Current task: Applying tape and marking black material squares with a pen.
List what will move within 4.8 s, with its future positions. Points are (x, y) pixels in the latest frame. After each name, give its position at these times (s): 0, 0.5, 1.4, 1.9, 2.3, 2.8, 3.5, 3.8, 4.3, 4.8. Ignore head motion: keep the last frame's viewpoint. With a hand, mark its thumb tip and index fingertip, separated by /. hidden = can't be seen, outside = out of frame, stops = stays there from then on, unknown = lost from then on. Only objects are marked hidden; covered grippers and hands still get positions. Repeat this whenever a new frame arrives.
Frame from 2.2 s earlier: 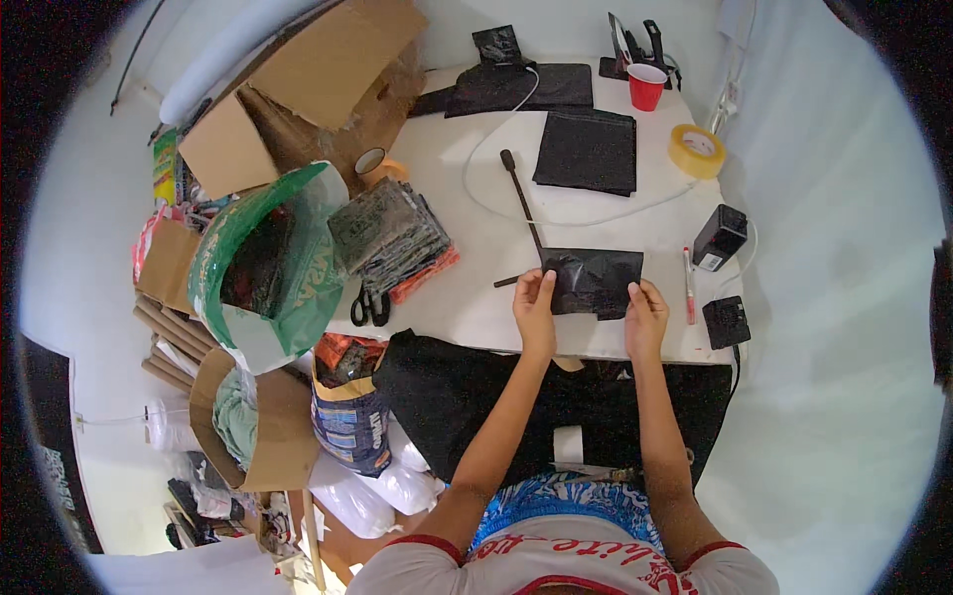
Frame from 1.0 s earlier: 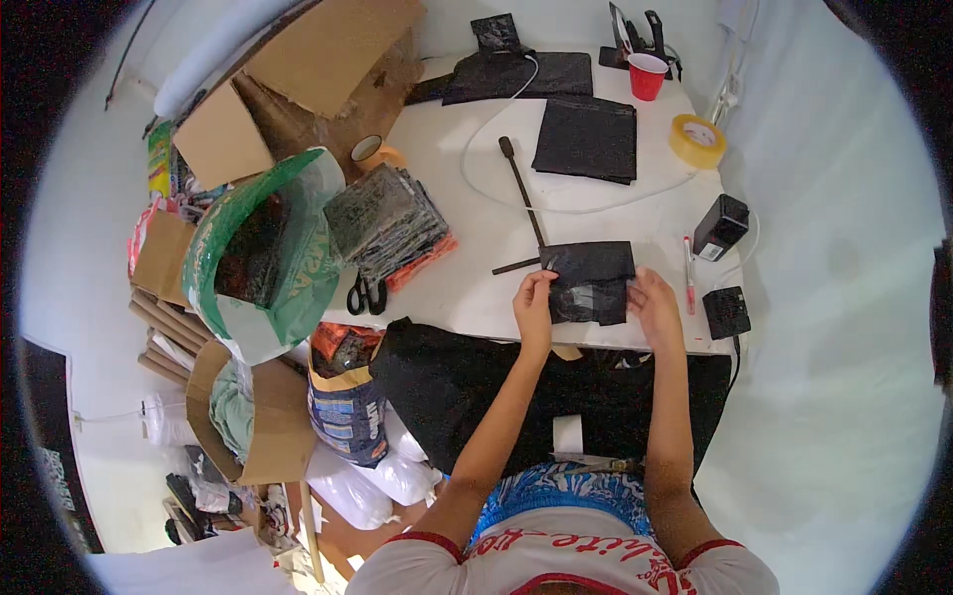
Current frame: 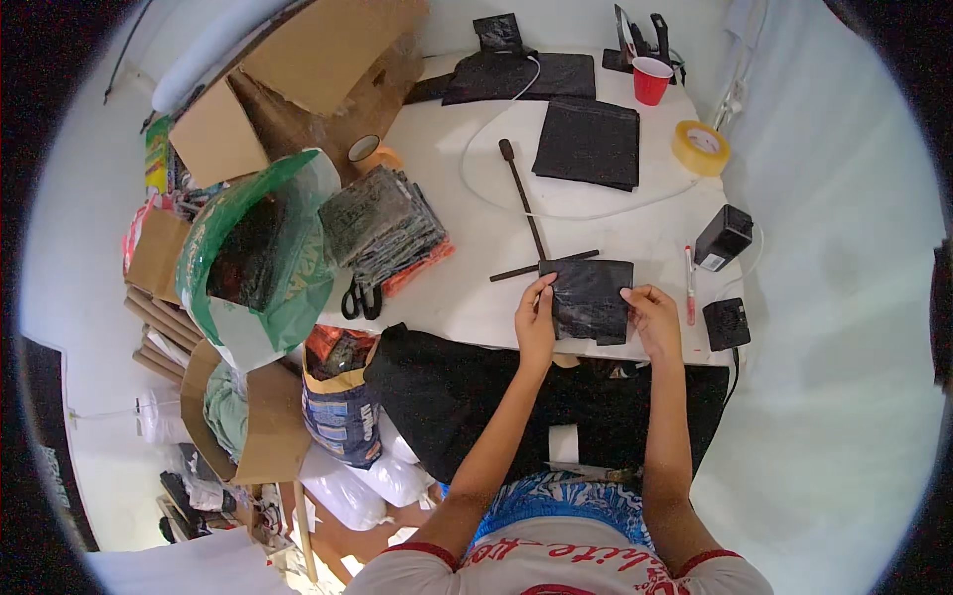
black plastic square pouch: (588, 299) (570, 306) (544, 297) stops
large metal scissors: (600, 472) (600, 472) (600, 472) (600, 472) (600, 472) (622, 477) (627, 465) (636, 450) (638, 448) (614, 443)
whitish clear tape roll: (563, 445) (563, 445) (563, 445) (563, 445) (563, 445) (566, 448) (566, 461) (561, 466) (555, 458) (542, 443)
left hand: (550, 289)/(553, 279) (581, 322)/(580, 296) (562, 319)/(554, 292) (558, 312)/(551, 287) (547, 329)/(543, 306) (547, 462)/(578, 446) (545, 462)/(582, 439) (542, 445)/(574, 418) (553, 449)/(574, 429) (542, 422)/(554, 412)
right hand: (625, 292)/(632, 297) (604, 301)/(617, 292) (523, 233)/(536, 233) (525, 246)/(540, 246) (543, 251)/(555, 241) (668, 496)/(662, 470) (667, 500)/(667, 460) (656, 505)/(670, 451) (660, 506)/(667, 449) (632, 494)/(629, 452)

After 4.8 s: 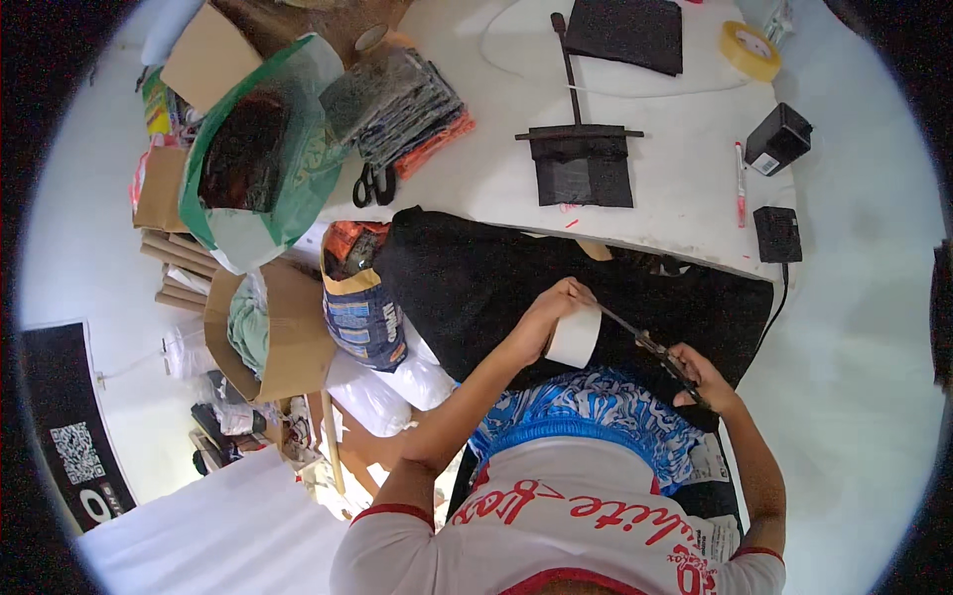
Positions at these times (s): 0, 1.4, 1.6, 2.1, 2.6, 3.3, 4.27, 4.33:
large metal scissors: (652, 347) (675, 292) (682, 350) (666, 354) (640, 300) (747, 306) (679, 302) (677, 302)
whitish clear tape roll: (573, 335) (599, 347) (584, 350) (572, 371) (594, 370) (582, 356) stops
left hand: (575, 309)/(589, 298) (596, 275)/(598, 276) (572, 238)/(579, 249) (518, 187)/(526, 197) (580, 206)/(579, 203) (600, 238)/(607, 241) (574, 236)/(583, 236) (577, 237)/(585, 236)
right hand: (670, 409)/(670, 358) (616, 357)/(640, 339) (588, 390)/(628, 372) (586, 398)/(619, 370) (609, 339)/(632, 340) (757, 398)/(782, 323) (728, 377)/(738, 306) (724, 377)/(733, 305)

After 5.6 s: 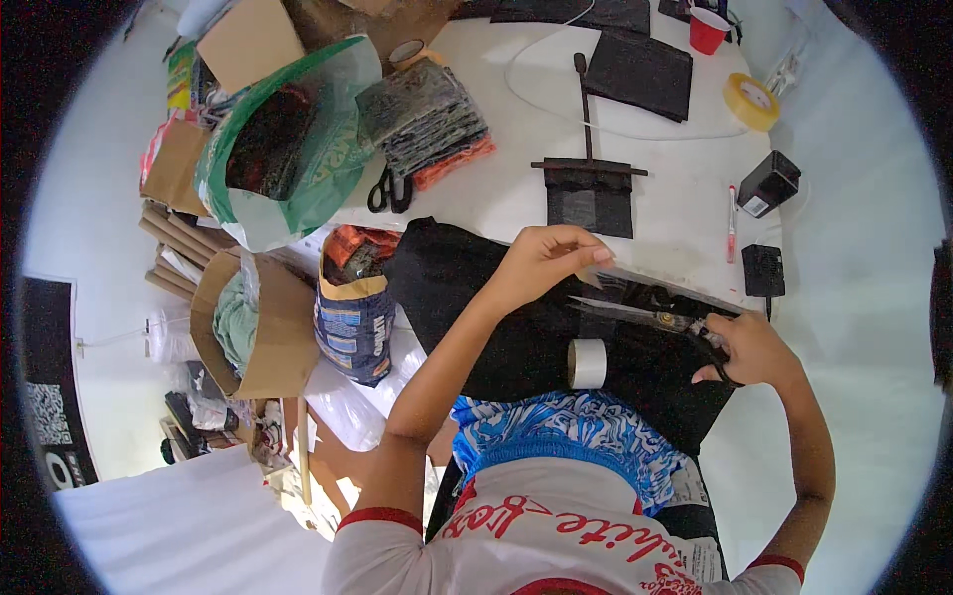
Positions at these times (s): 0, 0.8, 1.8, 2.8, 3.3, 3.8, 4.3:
large metal scissors: (670, 321) (670, 328) (636, 393) (620, 401) stops
clear tape strip: (597, 283) (596, 282) (575, 225) (602, 239) (593, 224) (606, 214) (594, 176)
left hand: (600, 253)/(607, 256) (596, 249)/(603, 255) (551, 230)/(567, 235) (561, 231)/(558, 211) (539, 212)/(544, 206) (560, 206)/(564, 207) (560, 171)/(528, 145)
right hand: (698, 382)/(722, 340) (694, 388)/(723, 349) (671, 427)/(673, 399) (643, 249)/(639, 247) (649, 233)/(652, 222) (654, 216)/(659, 207) (629, 173)/(643, 170)

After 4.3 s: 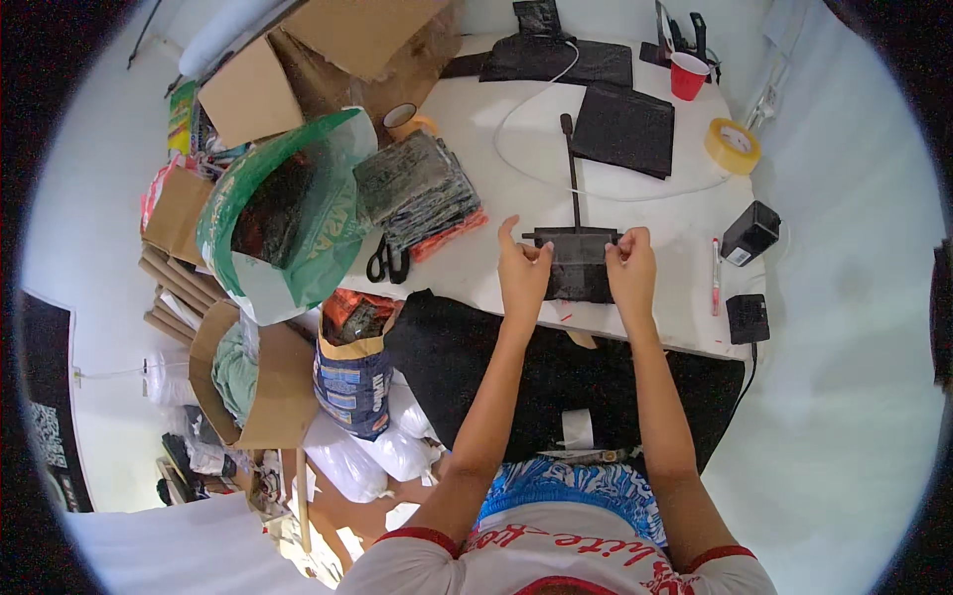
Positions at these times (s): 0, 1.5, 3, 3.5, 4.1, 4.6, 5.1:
black plastic square pouch: (578, 266) (578, 266) (652, 285) (615, 289) (615, 289) (628, 293) (633, 292)
white and red marker pen: (715, 274) (715, 274) (712, 268) (719, 302) (784, 267) (668, 266) (673, 274)
translucent red pen cap: (715, 303) (715, 303) hidden (682, 340) (579, 304) (586, 294) (586, 294)
left hand: (547, 247)/(516, 222) (588, 274)/(583, 249) (663, 317)/(668, 286) (684, 360)/(667, 346) (590, 308)/(589, 308) (606, 303)/(588, 296) (609, 302)/(587, 296)
right hand: (612, 244)/(626, 241) (587, 275)/(590, 247) (701, 286)/(714, 285) (695, 298)/(694, 326) (799, 277)/(788, 260) (644, 258)/(646, 253) (650, 263)/(655, 267)

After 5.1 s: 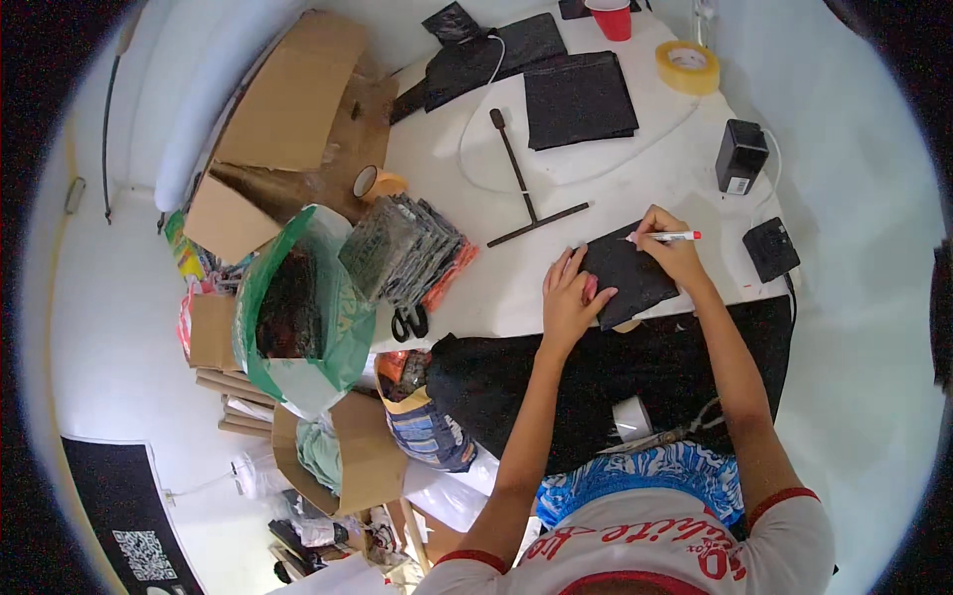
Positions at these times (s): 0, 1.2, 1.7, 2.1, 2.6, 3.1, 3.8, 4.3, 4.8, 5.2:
black plastic square pouch: (628, 275) (629, 273) (629, 272) (628, 271) (629, 271) (633, 271) (634, 269) (606, 315) (107, 169) hidden
white and red marker pen: (667, 237) (669, 229) (665, 230) (668, 226) (670, 223) (678, 220) (713, 219) (695, 227) (662, 218) (695, 225)
left hand: (612, 291)/(589, 292) (614, 291)/(591, 289) (613, 290)/(591, 287) (614, 290)/(588, 291) (614, 289)/(589, 292) (614, 290)/(591, 291) (613, 280)/(588, 285) (584, 303)/(567, 294) (131, 181)/(137, 190) (303, 585)/(293, 552)
right hand: (638, 236)/(644, 238) (634, 232)/(645, 236) (635, 231)/(648, 236) (642, 225)/(653, 232) (644, 222)/(655, 229) (649, 217)/(660, 227) (687, 199)/(688, 208) (677, 203)/(674, 205) (669, 199)/(664, 206) (678, 202)/(671, 209)

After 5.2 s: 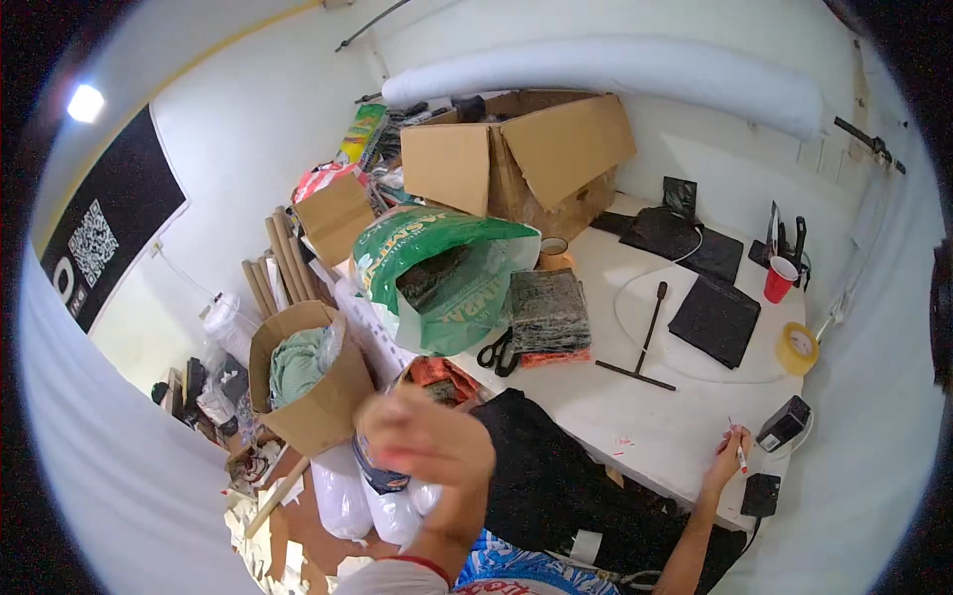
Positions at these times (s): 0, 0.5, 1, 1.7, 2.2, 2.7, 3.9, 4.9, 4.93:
white and red marker pen: (739, 451) (721, 438) (730, 479) (737, 507) (747, 414) (763, 421) stops
translucent red pen cap: hidden (629, 429) (655, 465) (675, 535) (724, 487) (758, 443) stops
black plastic square pouch: (715, 320) (715, 320) (715, 320) (715, 320) (715, 320) (715, 287) (713, 278) (712, 400) (713, 401)
left hand: (397, 428)/(417, 401) (631, 438)/(631, 422) (657, 455)/(660, 451) (689, 490)/(675, 515) (664, 402)/(664, 378) (661, 387)/(658, 361) (659, 383)/(655, 360) (659, 434)/(657, 441) (660, 437)/(657, 445)
right hand: (741, 428)/(733, 430) (731, 429)/(723, 431) (725, 454)/(726, 464) (709, 485)/(696, 491) (733, 414)/(753, 405) (695, 335)/(697, 331) (718, 325)/(722, 327) (669, 461)/(674, 448) (673, 452)/(679, 439)

